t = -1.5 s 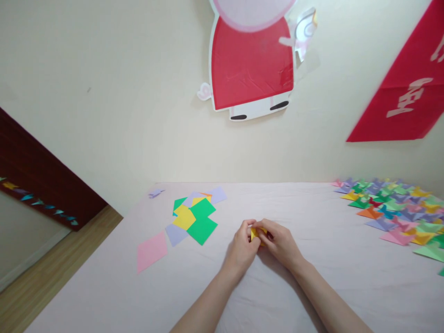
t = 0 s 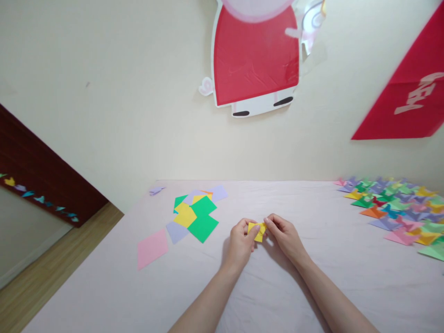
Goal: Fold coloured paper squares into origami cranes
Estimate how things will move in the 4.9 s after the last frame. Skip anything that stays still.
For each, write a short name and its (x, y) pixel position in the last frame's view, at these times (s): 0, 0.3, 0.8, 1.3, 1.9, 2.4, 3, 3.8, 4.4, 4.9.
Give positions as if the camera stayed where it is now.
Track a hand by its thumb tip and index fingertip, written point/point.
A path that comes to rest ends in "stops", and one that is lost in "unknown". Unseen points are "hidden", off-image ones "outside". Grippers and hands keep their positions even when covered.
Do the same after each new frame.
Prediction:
folded yellow origami paper: (257, 231) (258, 231) (259, 237) (261, 236) (259, 236) (257, 240) (253, 246) (259, 250) (263, 251) (263, 250)
left hand: (260, 224)/(257, 226) (260, 224)/(257, 227) (252, 234)/(256, 225) (255, 254)/(262, 237) (256, 254)/(262, 238) (243, 261)/(251, 243) (245, 257)/(251, 246) (253, 259)/(264, 248) (262, 261)/(268, 250) (262, 258)/(267, 254)
right hand: (264, 219)/(267, 231) (265, 218)/(268, 231) (267, 224)/(270, 234) (269, 226)/(272, 221) (271, 229)/(266, 216) (271, 229)/(265, 217) (264, 238)/(255, 241) (270, 248)/(265, 253) (267, 255)/(263, 251) (270, 250)/(267, 254)

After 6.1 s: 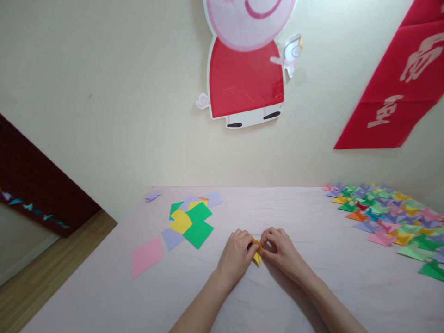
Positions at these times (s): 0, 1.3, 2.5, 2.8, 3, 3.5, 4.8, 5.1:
folded yellow origami paper: (257, 254) (254, 251) (257, 230) (256, 235) stops
left hand: (256, 245)/(256, 250) (252, 236)/(254, 241) (255, 237)/(250, 223) unknown
right hand: (261, 248)/(261, 249) (261, 246)/(261, 247) (261, 231)/(267, 239) (258, 235)/(258, 237) (259, 235)/(256, 237) (259, 236)/(258, 241) (262, 228)/(264, 237) (262, 227)/(265, 237)

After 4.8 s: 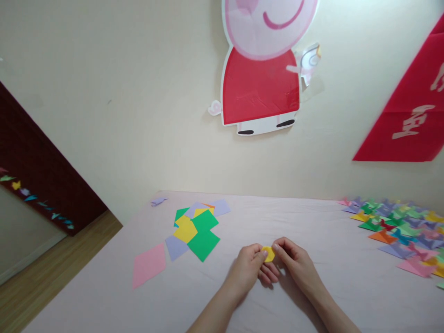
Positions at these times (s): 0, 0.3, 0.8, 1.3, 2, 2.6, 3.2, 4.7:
left hand: (270, 248)/(270, 259) (271, 247)/(270, 259) (270, 247)/(268, 259) (264, 248)/(267, 257) (281, 285)/(272, 254) (282, 288)/(271, 253) (265, 288)/(251, 253) (264, 260)/(266, 260)
right hand: (273, 244)/(275, 254) (274, 243)/(277, 254) (276, 242)/(280, 256) (270, 245)/(274, 255) (276, 247)/(274, 240) (275, 249)/(272, 236) (280, 250)/(272, 236) (276, 257)/(271, 258)

